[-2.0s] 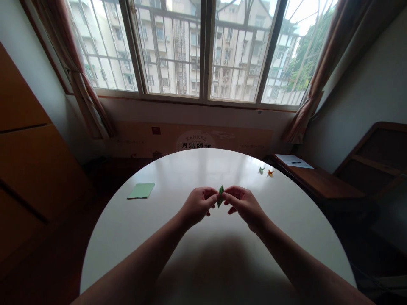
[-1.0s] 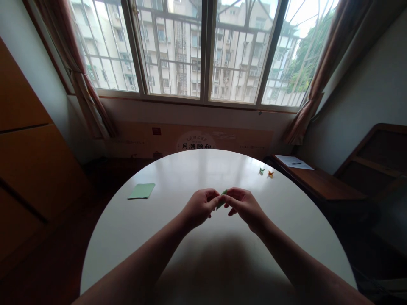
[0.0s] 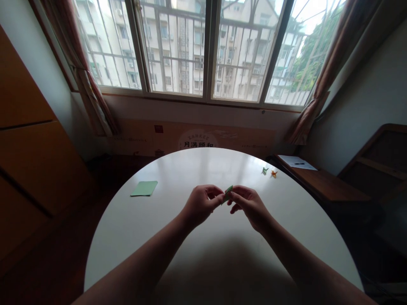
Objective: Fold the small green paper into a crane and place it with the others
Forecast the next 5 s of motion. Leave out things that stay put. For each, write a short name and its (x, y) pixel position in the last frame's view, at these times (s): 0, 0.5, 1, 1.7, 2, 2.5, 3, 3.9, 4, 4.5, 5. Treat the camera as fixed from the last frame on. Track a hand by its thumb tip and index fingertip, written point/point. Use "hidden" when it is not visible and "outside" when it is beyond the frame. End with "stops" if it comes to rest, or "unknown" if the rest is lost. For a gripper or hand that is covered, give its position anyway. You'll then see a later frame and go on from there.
small green folded paper: (227, 194) (226, 197) (223, 200) (223, 202) (227, 195) (227, 195) (227, 196) (227, 195) (227, 194) (227, 197) (221, 193)
right hand: (228, 193)/(225, 195) (224, 197)/(223, 200) (221, 200)/(221, 204) (221, 202)/(219, 205) (225, 196)/(224, 199) (226, 196)/(225, 199) (226, 196)/(225, 199) (225, 197)/(224, 200) (224, 197)/(224, 200) (224, 198)/(225, 202) (223, 197)/(221, 199)

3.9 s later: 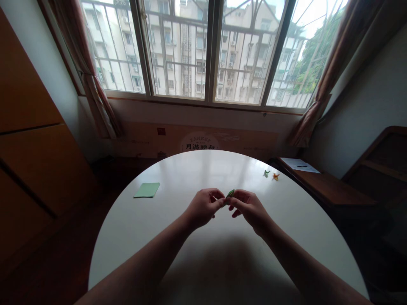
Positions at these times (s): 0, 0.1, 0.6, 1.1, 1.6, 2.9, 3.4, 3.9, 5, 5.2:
left hand: (228, 200)/(226, 205) (229, 200)/(225, 204) (229, 200)/(226, 205) (222, 195)/(221, 200) (227, 200)/(226, 202) (229, 198)/(227, 201) (230, 196)/(229, 200) (229, 195)/(229, 198) stops

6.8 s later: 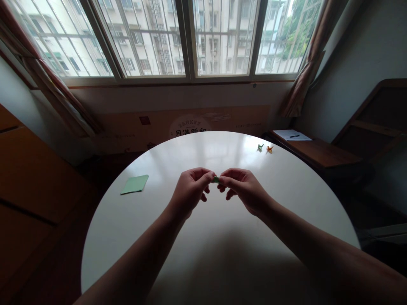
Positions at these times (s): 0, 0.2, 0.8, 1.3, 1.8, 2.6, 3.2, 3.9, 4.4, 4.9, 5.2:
small green folded paper: (216, 180) (216, 180) (218, 180) (216, 177) (213, 173) (216, 179) (215, 178) (219, 173) (220, 171) stops
right hand: (218, 180)/(218, 183) (216, 180)/(216, 184) (219, 180)/(220, 184) (220, 178)/(221, 183) (216, 177)/(216, 184) (215, 180)/(216, 185) (213, 182)/(214, 189) (217, 176)/(221, 176) (217, 178)/(212, 177) stops

